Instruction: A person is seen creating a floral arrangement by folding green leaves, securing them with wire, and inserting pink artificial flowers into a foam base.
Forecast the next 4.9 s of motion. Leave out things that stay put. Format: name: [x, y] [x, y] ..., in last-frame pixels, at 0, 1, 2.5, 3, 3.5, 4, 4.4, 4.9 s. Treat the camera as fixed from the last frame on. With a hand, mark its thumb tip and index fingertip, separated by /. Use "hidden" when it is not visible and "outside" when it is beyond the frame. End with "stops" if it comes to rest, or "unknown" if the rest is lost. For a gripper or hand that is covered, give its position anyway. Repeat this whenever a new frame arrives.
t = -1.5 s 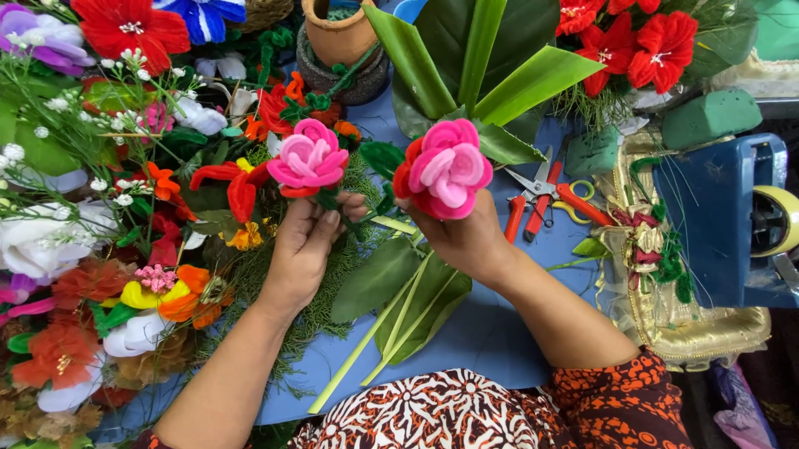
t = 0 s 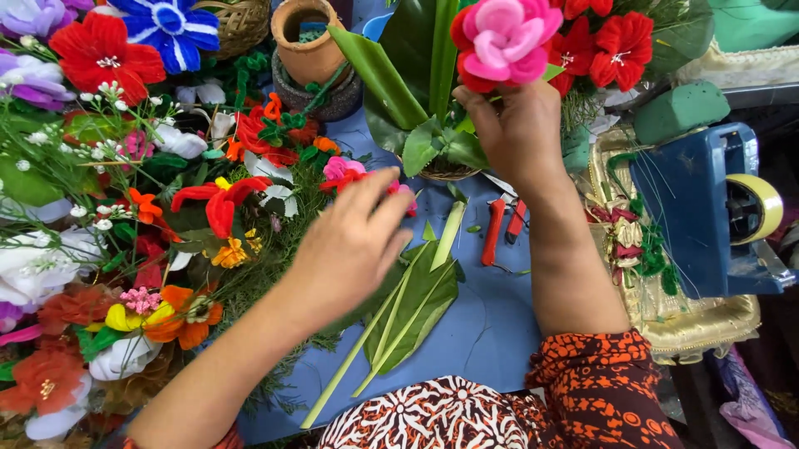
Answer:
large pink and red pipe-cleaner rose: [504, 40] [519, 38] [562, 33] [567, 48] [615, 66] [612, 65] [624, 57] [646, 56]
long pale green stalk: [350, 358] [350, 358] [350, 358] [350, 358] [350, 358] [343, 356] [338, 355] [382, 313]
left hand: [412, 233]/[408, 196] [420, 153]/[416, 156] [428, 152]/[427, 137] [429, 151]/[432, 130] [382, 272]/[394, 233] [453, 307]/[470, 290] [419, 304]/[435, 288] [382, 391]/[380, 381]
right hand: [461, 89]/[469, 91] [438, 106]/[452, 106] [458, 96]/[461, 94] [460, 102]/[461, 95] [486, 91]/[486, 87] [481, 103]/[479, 96] [493, 96]/[490, 89] [509, 87]/[507, 81]

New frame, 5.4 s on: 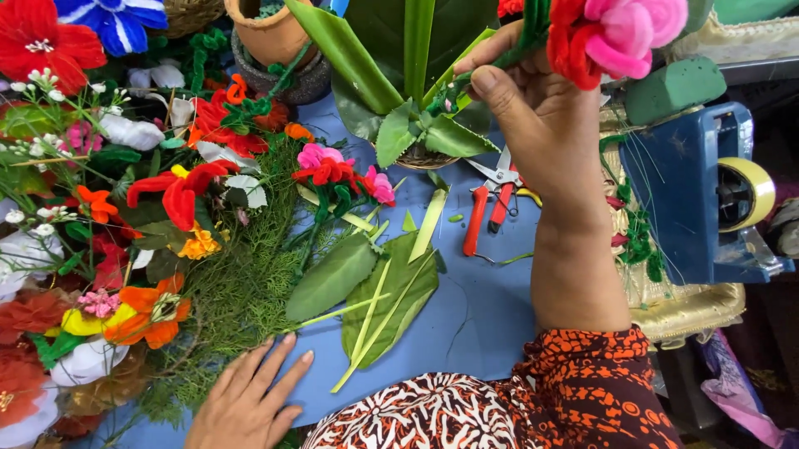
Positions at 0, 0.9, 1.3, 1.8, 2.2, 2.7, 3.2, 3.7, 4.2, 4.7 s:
large pink and red pipe-cleaner rose: [614, 32] [594, 31] [588, 30] [495, 25] [511, 14] [541, 12] [535, 13] [537, 10] [517, 6] [482, 20]
long pale green stalk: [332, 314] [277, 334] [276, 326] hidden hidden hidden hidden hidden hidden hidden
left hand: [305, 406]/[310, 352] [324, 433]/[321, 366] [235, 397]/[226, 342] [353, 322]/[359, 267] [379, 114]/[377, 87] [403, 105]/[416, 98] [401, 106]/[417, 105] [406, 115]/[416, 110] [403, 124]/[425, 108] [403, 123]/[413, 103]
right hand: [476, 66]/[475, 57] [467, 67]/[469, 56] [464, 70]/[467, 59] [432, 77]/[440, 75] [432, 63]/[443, 63] [445, 53]/[444, 56] [445, 55]/[449, 53] [442, 60]/[450, 56] [426, 73]/[434, 69] [423, 87]/[428, 85]

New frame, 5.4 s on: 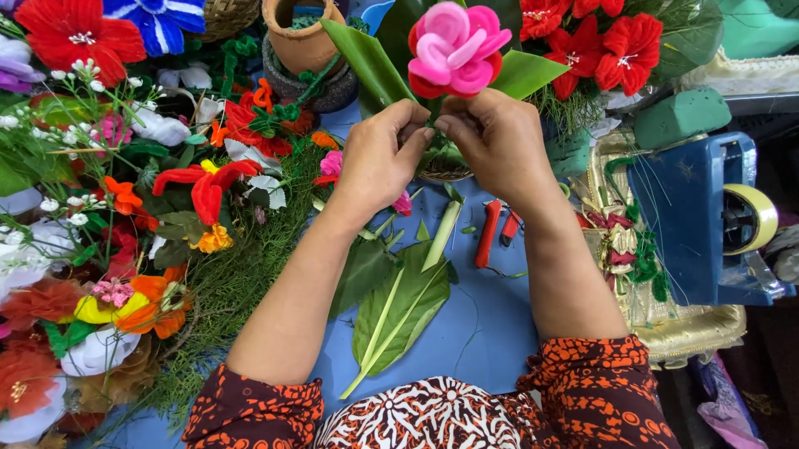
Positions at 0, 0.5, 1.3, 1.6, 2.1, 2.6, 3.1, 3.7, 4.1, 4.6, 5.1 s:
large pink and red pipe-cleaner rose: [456, 50] [446, 36] [332, 6] [336, 5] [352, 14] [325, 6] [394, 14] [399, 36] [372, 44] [427, 19] [399, 47]
left hand: [428, 132]/[432, 120] [429, 123]/[427, 120] [406, 100]/[407, 99] [405, 99]/[408, 98] [415, 96]/[416, 91] [414, 102]/[420, 93] [436, 108]/[439, 105] [444, 110]/[453, 106] [433, 106]/[439, 97] [420, 101]/[424, 96] [438, 114]/[434, 93]
right hand: [441, 119]/[442, 113] [459, 109]/[453, 114] [434, 111]/[428, 103] [436, 106]/[431, 108] [441, 108]/[435, 103] [448, 102]/[447, 95] [448, 98]/[455, 102] [467, 85]/[470, 74] [447, 92]/[438, 85] [435, 102]/[429, 99] [448, 92]/[455, 100]

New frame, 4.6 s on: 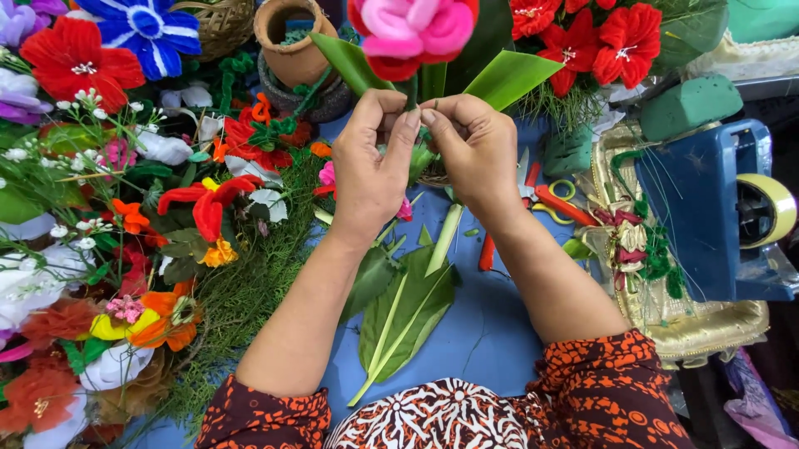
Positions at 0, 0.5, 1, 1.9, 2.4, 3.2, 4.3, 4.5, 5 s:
large pink and red pipe-cleaner rose: [412, 27] [386, 57] [398, 38] [321, 43] [382, 70] [313, 43] [282, 63] [283, 60] [310, 59]
left hand: [409, 110]/[413, 104] [428, 122]/[424, 101] [430, 125]/[426, 111] [406, 121]/[409, 121] [405, 119]/[401, 124] [391, 116]/[395, 118] [388, 107]/[391, 110] [384, 109]/[386, 113] [382, 117]/[382, 119]
right hand: [427, 109]/[421, 105] [437, 99]/[446, 106] [423, 106]/[442, 119] [417, 127]/[421, 131] [409, 142]/[414, 120] [396, 140]/[399, 120] [397, 137]/[408, 124] [397, 136]/[400, 125] [394, 143]/[394, 131]

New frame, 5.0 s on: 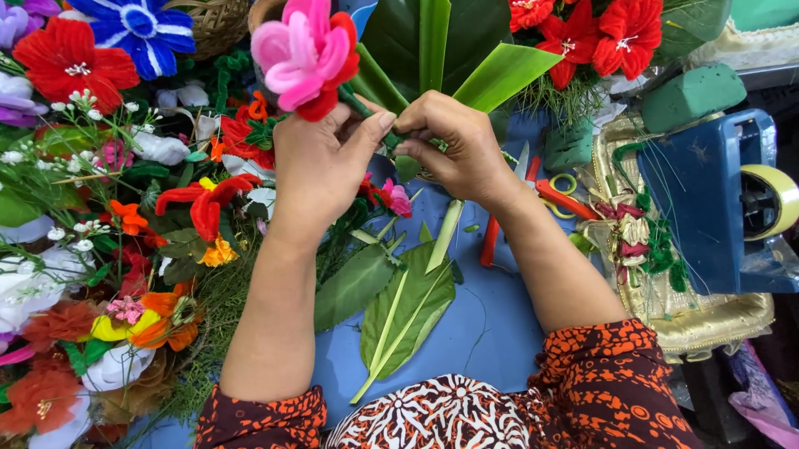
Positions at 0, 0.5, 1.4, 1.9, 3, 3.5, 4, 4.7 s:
large pink and red pipe-cleaner rose: [305, 57] [351, 80] [386, 72] [423, 83] [500, 32] [536, 27] [556, 22] [537, 28]
left hand: [379, 115]/[380, 117] [384, 117]/[381, 131] [404, 114]/[385, 112] [425, 136]/[415, 133] [415, 140]/[419, 117] [417, 120]/[425, 111] [430, 130]/[440, 138] [410, 121]/[422, 114]
right hand: [392, 141]/[392, 129] [396, 135]/[396, 130] [427, 124]/[415, 106] [417, 124]/[416, 102] [456, 85]/[458, 77] [468, 84]/[475, 74] [469, 85]/[460, 63] [455, 95]/[464, 83]

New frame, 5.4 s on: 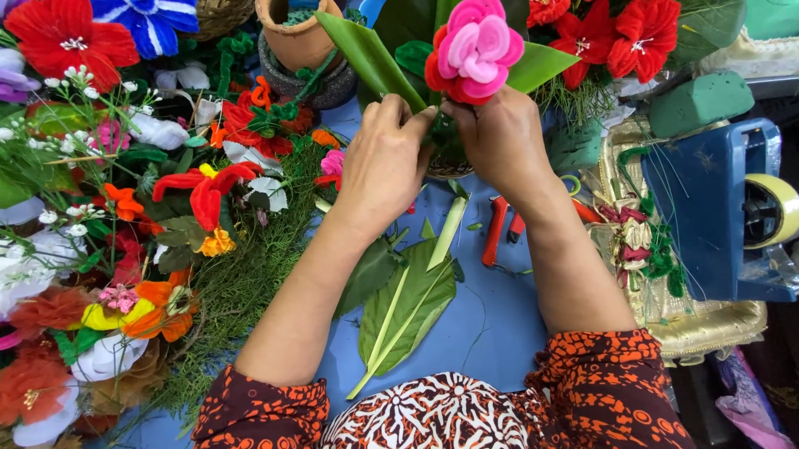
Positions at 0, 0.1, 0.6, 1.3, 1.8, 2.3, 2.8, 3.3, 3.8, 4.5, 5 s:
large pink and red pipe-cleaner rose: [474, 52] [469, 55] [465, 51] [455, 46] [453, 62] [456, 64] [457, 71] [456, 73] [455, 81] [458, 93] [453, 94]
left hand: [431, 143]/[430, 109] [432, 143]/[428, 109] [429, 142]/[428, 109] [447, 116]/[438, 91] [443, 96]/[441, 93] [443, 102]/[441, 97] [440, 103]/[438, 103] [436, 104]/[436, 106] [434, 110]/[432, 110] [431, 120]/[434, 115] [428, 120]/[429, 117]
right hand: [450, 103]/[466, 107] [447, 104]/[461, 107] [444, 102]/[457, 101] [458, 107]/[453, 102] [442, 118]/[459, 115] [450, 115]/[465, 115] [451, 112]/[461, 118] [452, 112]/[463, 119] [448, 114]/[460, 117] [442, 109]/[453, 103] [451, 109]/[459, 120]

